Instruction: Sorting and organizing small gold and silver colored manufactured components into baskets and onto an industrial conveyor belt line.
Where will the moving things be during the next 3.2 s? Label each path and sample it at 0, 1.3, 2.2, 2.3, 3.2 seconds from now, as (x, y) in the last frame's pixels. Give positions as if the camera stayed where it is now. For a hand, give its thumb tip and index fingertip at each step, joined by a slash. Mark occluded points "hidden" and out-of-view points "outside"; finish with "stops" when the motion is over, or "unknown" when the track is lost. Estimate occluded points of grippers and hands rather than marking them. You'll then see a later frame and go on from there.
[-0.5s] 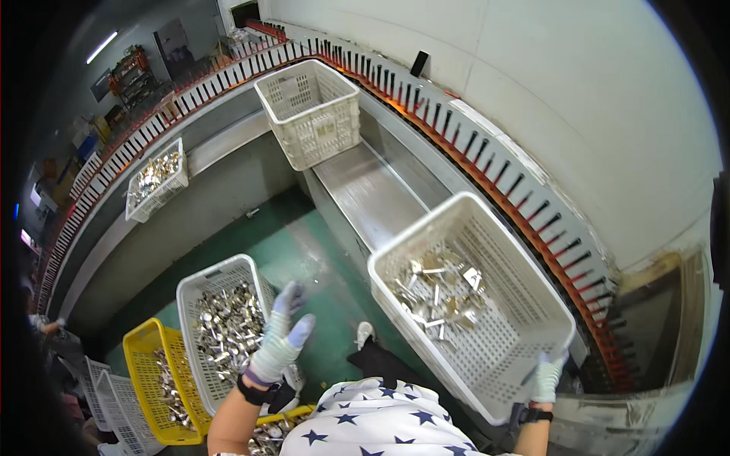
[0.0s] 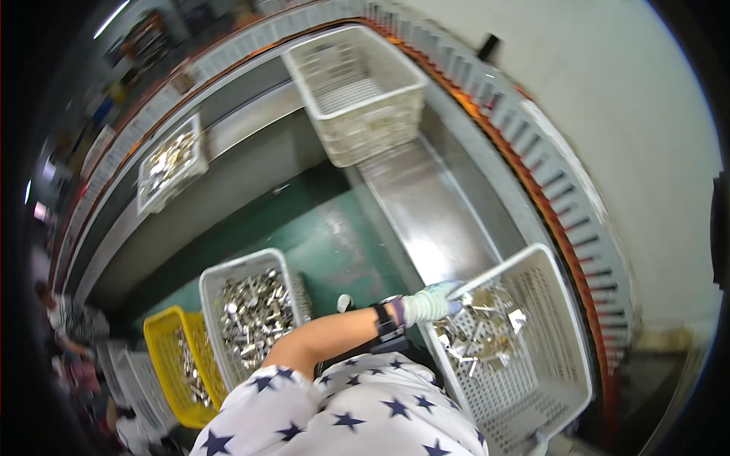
white plastic basket with a few metal parts: (508, 353) (171, 290) (206, 298) (225, 316) outside
left hand: (463, 311)/(467, 288) (213, 384)/(216, 384) (307, 296)/(315, 301) (343, 304)/(349, 309) outside/(508, 452)
right hand: (560, 395)/(551, 385) (169, 210)/(163, 210) (152, 249)/(152, 278) (160, 264)/(160, 292) outside

